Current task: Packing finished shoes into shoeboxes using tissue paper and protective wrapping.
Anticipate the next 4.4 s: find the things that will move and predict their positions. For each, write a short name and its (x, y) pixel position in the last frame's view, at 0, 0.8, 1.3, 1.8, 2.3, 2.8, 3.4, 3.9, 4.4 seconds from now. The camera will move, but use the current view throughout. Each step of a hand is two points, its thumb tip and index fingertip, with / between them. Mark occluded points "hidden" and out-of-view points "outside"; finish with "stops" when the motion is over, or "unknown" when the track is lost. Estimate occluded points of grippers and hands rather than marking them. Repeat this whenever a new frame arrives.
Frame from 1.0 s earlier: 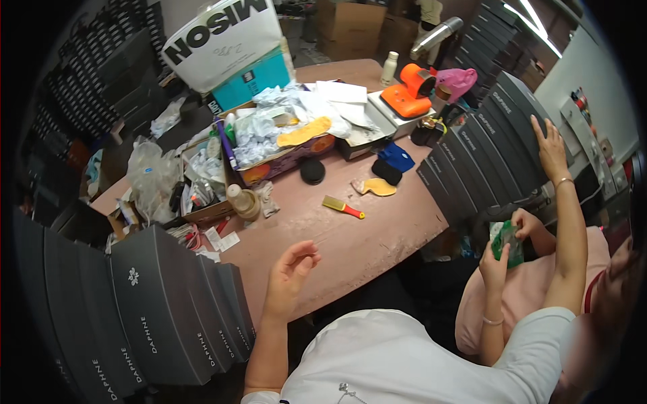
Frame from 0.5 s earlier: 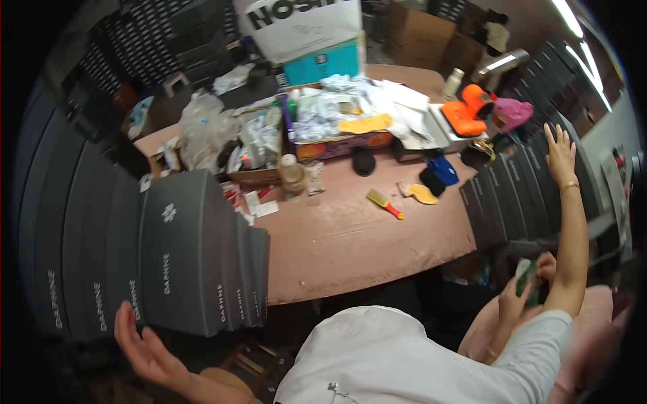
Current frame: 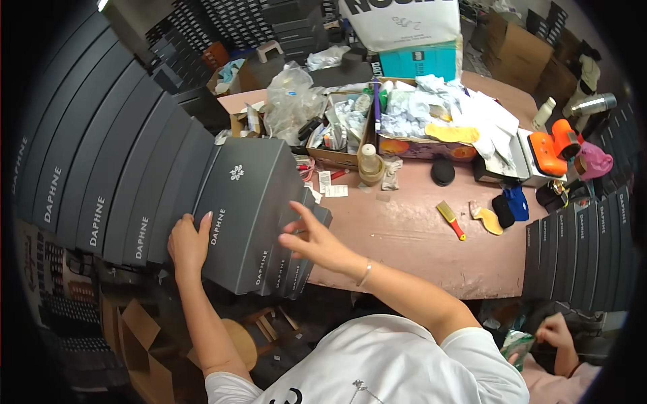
gray DAPHNE shoebox: (245, 214) (404, 249) (394, 243) (377, 247) stops
left hand: (209, 213)/(193, 223) (379, 250)/(381, 255) (365, 259)/(348, 229) (364, 250)/(361, 236) (346, 158)/(347, 166) (355, 157)/(352, 163) (355, 157)/(352, 162) (387, 264)/(383, 255) (415, 321)/(418, 312)
right hand: (284, 241)/(293, 202) (432, 259)/(432, 262) (371, 293)/(373, 284) (405, 230)/(407, 212) (404, 152)/(403, 140) (393, 149)/(392, 144) (385, 150)/(384, 145) (421, 249)/(426, 230) (424, 245)/(429, 242)

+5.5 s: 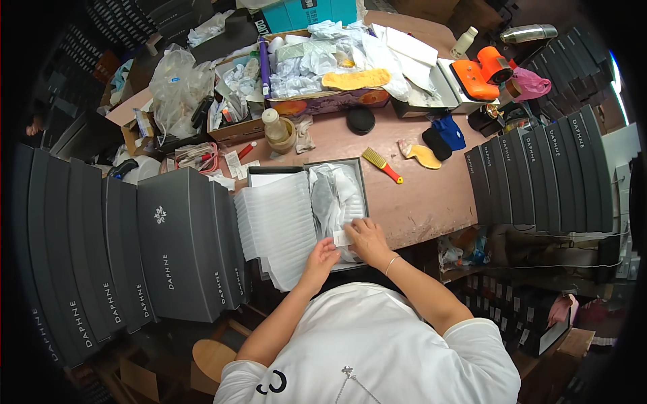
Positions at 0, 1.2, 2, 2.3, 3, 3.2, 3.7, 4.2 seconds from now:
gray DAPHNE shoebox: (309, 215) (309, 215) (309, 215) (309, 215) (309, 215) (309, 215) (322, 221) (318, 219)
white ribbed foam sheet: (277, 227) (277, 227) (317, 211) (299, 208) (298, 215) (288, 221) (295, 234) (322, 237)
shoe in white wrapping: (335, 197) (341, 221) (389, 192) stops
white paper tags: (342, 238) (300, 234) (337, 233) (353, 232) stops
left hand: (337, 252)/(333, 240) (304, 234)/(310, 230) (346, 206)/(331, 183) (348, 181)/(345, 177) (304, 211)/(302, 201) (293, 223)/(281, 210) (291, 219)/(289, 215) (314, 229)/(298, 217)
right hand: (354, 244)/(350, 226) (360, 243)/(348, 237) (351, 229)/(349, 227) (345, 230)/(343, 227) (327, 239)/(325, 228) (360, 203)/(369, 188) (353, 207)/(360, 190) (353, 198)/(346, 202)

